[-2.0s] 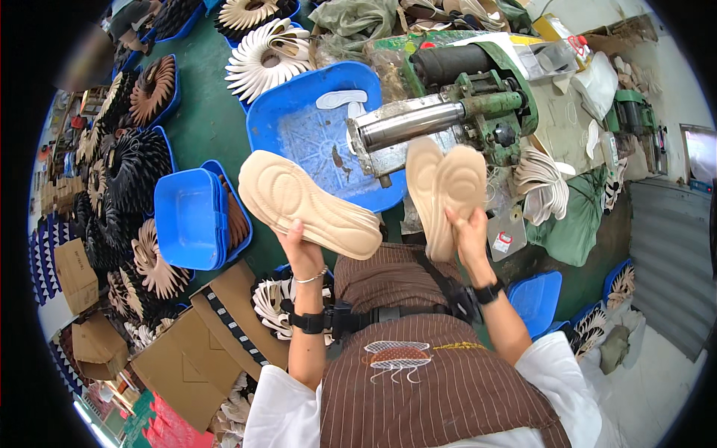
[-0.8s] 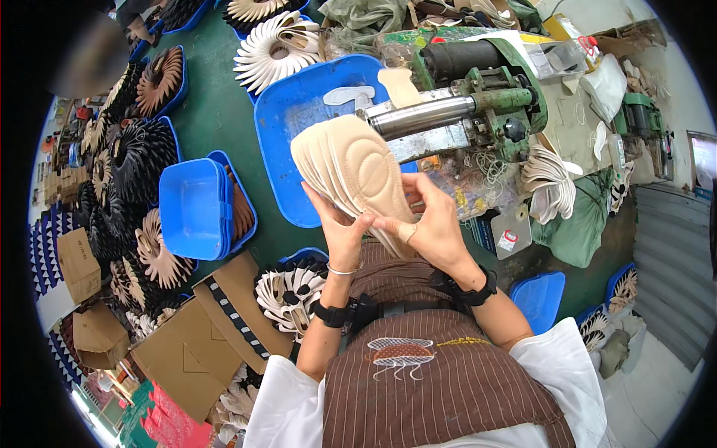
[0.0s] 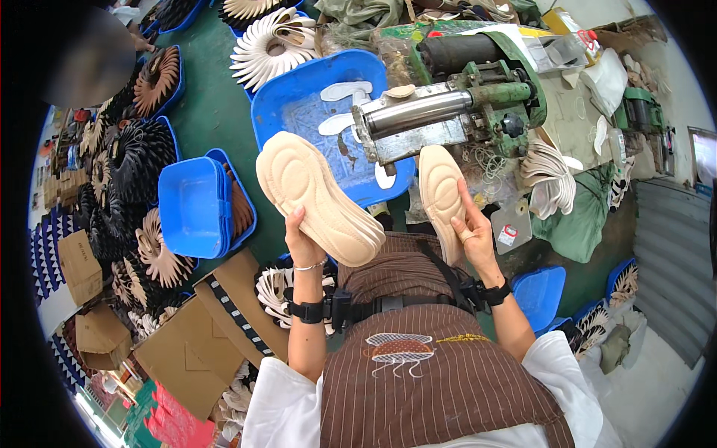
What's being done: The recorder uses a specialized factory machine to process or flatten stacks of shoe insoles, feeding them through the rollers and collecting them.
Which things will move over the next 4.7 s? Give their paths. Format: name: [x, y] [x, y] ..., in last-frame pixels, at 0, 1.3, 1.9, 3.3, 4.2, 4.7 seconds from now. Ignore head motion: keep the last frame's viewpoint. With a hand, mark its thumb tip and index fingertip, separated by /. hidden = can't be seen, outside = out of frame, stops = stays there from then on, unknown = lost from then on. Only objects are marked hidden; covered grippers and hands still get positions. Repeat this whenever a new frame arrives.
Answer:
stack of beige insoles: [317, 199] [335, 203] [336, 193] [328, 186] [345, 189] [327, 179]
beige insole: hidden [435, 166] [392, 91] hidden hidden hidden
beige insole: hidden hidden hidden hidden [437, 176] [395, 94]
left hand: [299, 208]/[306, 183] [325, 219]/[323, 188] [367, 217]/[356, 178] [301, 203]/[325, 156] [352, 215]/[350, 180] [386, 200]/[360, 172]
right hand: [453, 219]/[467, 179] [441, 159]/[436, 155] [383, 227]/[406, 194] [451, 176]/[461, 152] [437, 181]/[432, 172] [396, 200]/[406, 168]

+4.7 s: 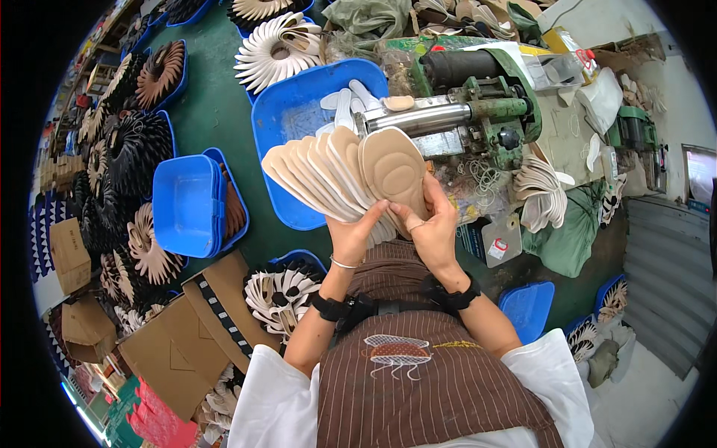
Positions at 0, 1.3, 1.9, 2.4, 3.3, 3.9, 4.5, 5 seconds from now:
stack of beige insoles: [327, 181] [344, 191] [346, 189] [348, 185] [342, 188] [348, 183] [340, 188] [330, 188]
beige insole: hidden [426, 170] [414, 130] hidden hidden hidden hidden hidden
beige insole: hidden hidden hidden hidden [426, 154] [397, 114] hidden hidden
beige insole: hidden hidden hidden hidden hidden hidden [420, 188] [390, 104]
left hand: [384, 205]/[360, 177] [375, 215]/[363, 186] [375, 206]/[367, 183] [383, 206]/[365, 183] [357, 190]/[350, 178] [369, 194]/[363, 185] [344, 188]/[360, 190] [341, 189]/[353, 183]
right hand: [394, 205]/[405, 175] [434, 163]/[431, 164] [393, 196]/[394, 189] [388, 204]/[388, 200] [426, 163]/[426, 158] [378, 204]/[378, 200] [426, 199]/[427, 202] [426, 197]/[423, 191]

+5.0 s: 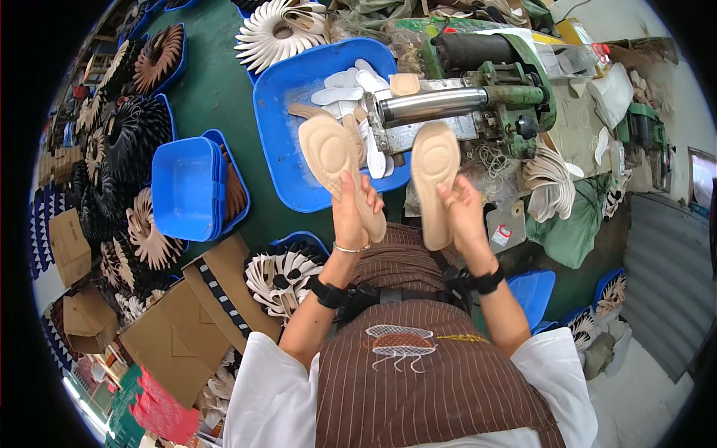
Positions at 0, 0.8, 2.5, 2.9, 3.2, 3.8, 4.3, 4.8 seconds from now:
second stack of beige insoles: [550, 184] [550, 184] [566, 178] [562, 181] [565, 181] [563, 182] [565, 182] [578, 189]
left hand: [351, 172]/[362, 166] [402, 213]/[405, 210] [564, 174]/[574, 151] [551, 178]/[562, 154] [552, 179]/[562, 156] [553, 182]/[566, 158] [551, 179]/[563, 155] [549, 174]/[561, 152]
right hand: [438, 183]/[434, 176] [417, 197]/[417, 198] [557, 178]/[561, 167] [562, 179]/[558, 167] [567, 178]/[561, 169] [568, 177]/[560, 177] [569, 175]/[559, 175] [583, 187]/[573, 183]

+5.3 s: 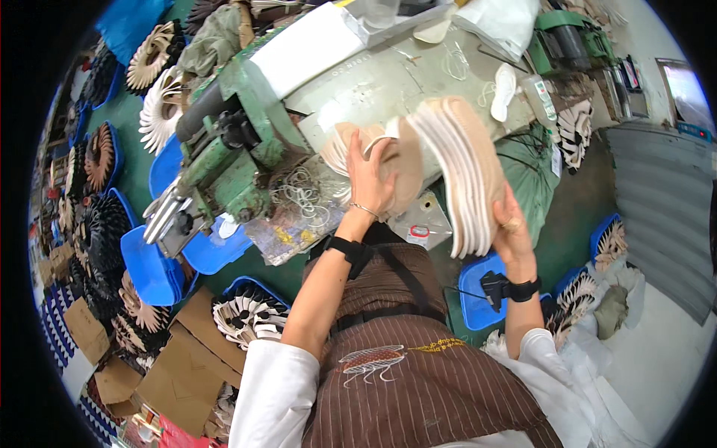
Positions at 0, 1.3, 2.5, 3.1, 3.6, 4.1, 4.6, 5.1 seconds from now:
second stack of beige insoles: [465, 174] [185, 322] [193, 295] [192, 293] hidden hidden hidden hidden
beige insole: hidden hidden [166, 247] [150, 213] hidden hidden hidden hidden
left hand: [392, 173]/[385, 140] [167, 317]/[173, 298] [190, 290]/[190, 276] [181, 292]/[193, 272] [198, 290]/[196, 274] [232, 276]/[230, 260] [408, 186]/[409, 168] [441, 159]/[436, 140]
right hand: [495, 203]/[489, 172] [209, 258]/[207, 245] [204, 270]/[207, 262] [202, 303]/[202, 297] [269, 212]/[272, 202] [260, 202]/[261, 196] [504, 199]/[505, 198] [437, 205]/[437, 210]

